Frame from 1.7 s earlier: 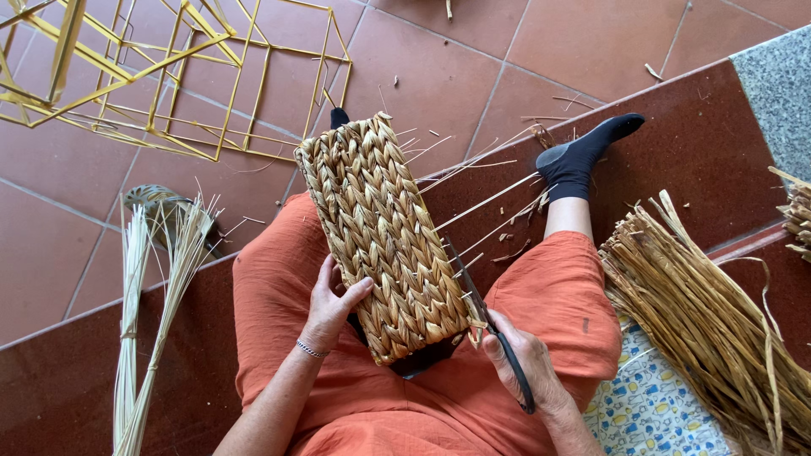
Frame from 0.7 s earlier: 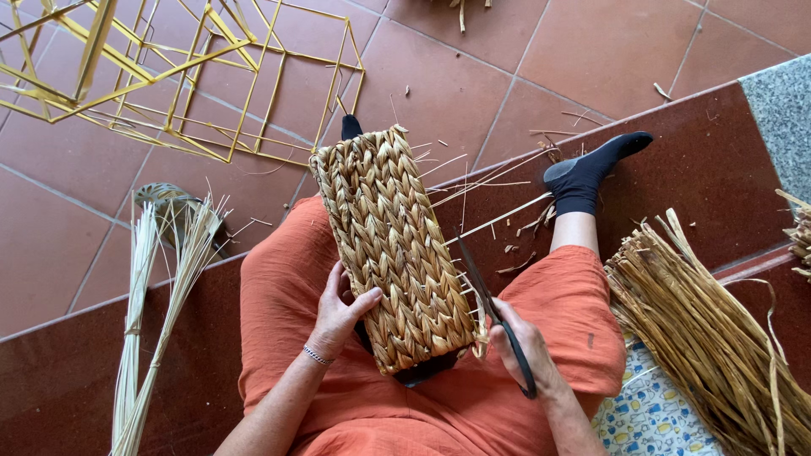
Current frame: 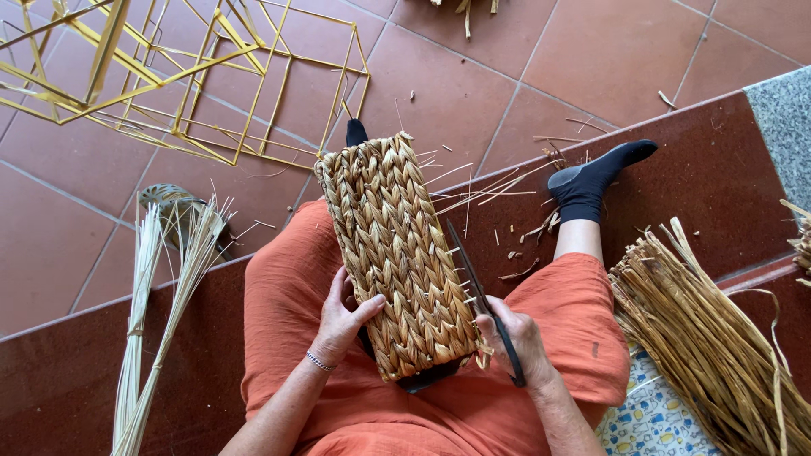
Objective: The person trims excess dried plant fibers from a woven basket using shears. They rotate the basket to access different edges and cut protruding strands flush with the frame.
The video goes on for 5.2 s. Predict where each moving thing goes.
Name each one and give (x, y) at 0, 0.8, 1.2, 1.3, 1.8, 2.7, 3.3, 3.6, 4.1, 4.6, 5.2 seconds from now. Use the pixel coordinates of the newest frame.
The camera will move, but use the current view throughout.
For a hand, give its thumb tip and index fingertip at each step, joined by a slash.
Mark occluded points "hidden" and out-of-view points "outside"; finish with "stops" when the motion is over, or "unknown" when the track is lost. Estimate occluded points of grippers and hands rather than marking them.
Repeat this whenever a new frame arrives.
black-handled metal shears: (489, 308) (480, 265) (478, 263) (482, 266) (469, 228) (464, 224) (478, 207) (489, 196) (465, 180) (456, 184) (518, 288)
left hand: (381, 301)/(354, 260) (387, 303)/(352, 263) (388, 303)/(355, 261) (388, 303)/(354, 261) (389, 306)/(356, 263) (387, 307)/(354, 265) (388, 310)/(355, 266) (389, 312)/(355, 268) (389, 313)/(356, 269) (390, 312)/(354, 268) (421, 242)/(409, 230)
right hand: (479, 320)/(480, 300) (469, 270)/(468, 254) (474, 273)/(474, 255) (477, 274)/(477, 251) (464, 235)/(465, 217) (454, 228)/(458, 216) (465, 225)/(483, 196) (474, 223)/(488, 180) (453, 207)/(468, 160) (446, 200)/(463, 168) (538, 295)/(498, 276)

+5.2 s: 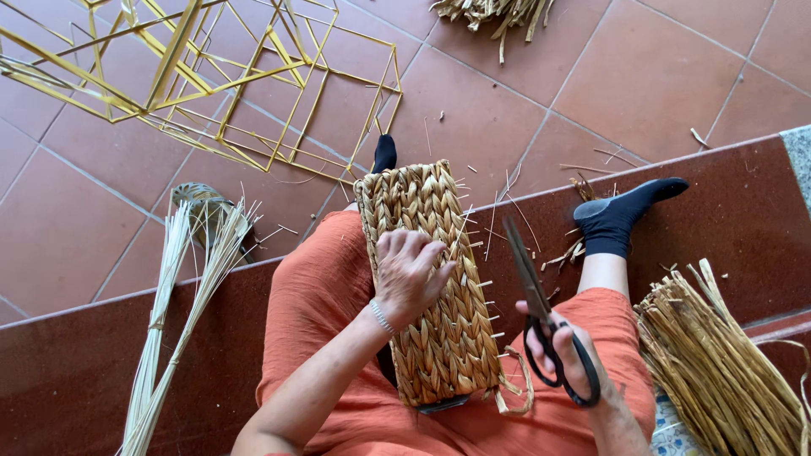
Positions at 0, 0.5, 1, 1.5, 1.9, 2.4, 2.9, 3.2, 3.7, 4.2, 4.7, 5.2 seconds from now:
black-handled metal shears: (544, 319) (526, 351) (526, 367) (521, 364) (506, 363) (531, 362) (507, 339) (506, 338) (504, 345) (516, 353) (503, 332) (525, 339)
left hand: (448, 265)/(438, 252) (336, 200)/(329, 185) (458, 291)/(451, 288) (453, 283)/(449, 287) (451, 287)/(448, 290) (449, 275)/(439, 270) (446, 269)/(445, 270) (447, 273)/(447, 273) (440, 269)/(440, 273) (446, 263)/(440, 268) (443, 260)/(439, 265) (401, 249)/(400, 252)
right hand: (566, 330)/(522, 304) (558, 363)/(505, 349) (564, 373)/(504, 369) (554, 363)/(496, 368) (523, 359)/(486, 372) (569, 366)/(504, 360) (542, 333)/(485, 348) (537, 331)/(483, 349) (526, 342)/(488, 358) (548, 352)/(491, 357) (527, 323)/(482, 344) (563, 350)/(503, 340)

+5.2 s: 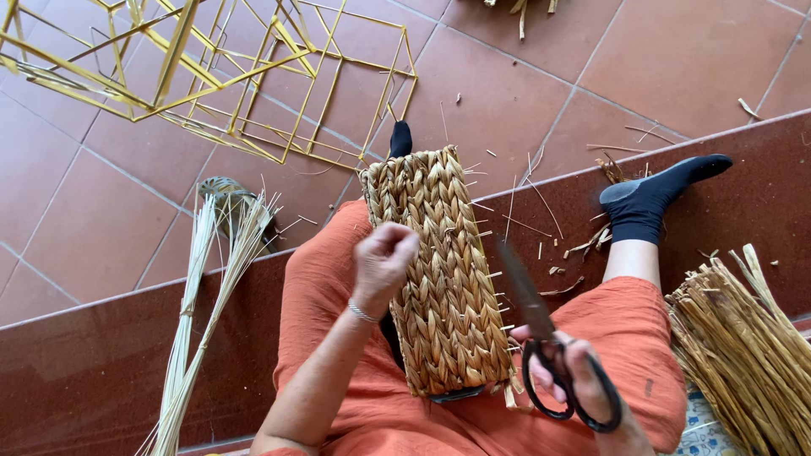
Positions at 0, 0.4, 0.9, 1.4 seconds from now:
black-handled metal shears: (542, 331) (582, 337) (553, 353) (551, 352)
left hand: (412, 237)/(411, 241) (371, 226)/(344, 197) (405, 228)/(372, 199) (418, 290)/(379, 246)
right hand: (581, 343)/(519, 331) (578, 357)/(558, 328) (510, 378)/(533, 347) (521, 376)/(532, 346)

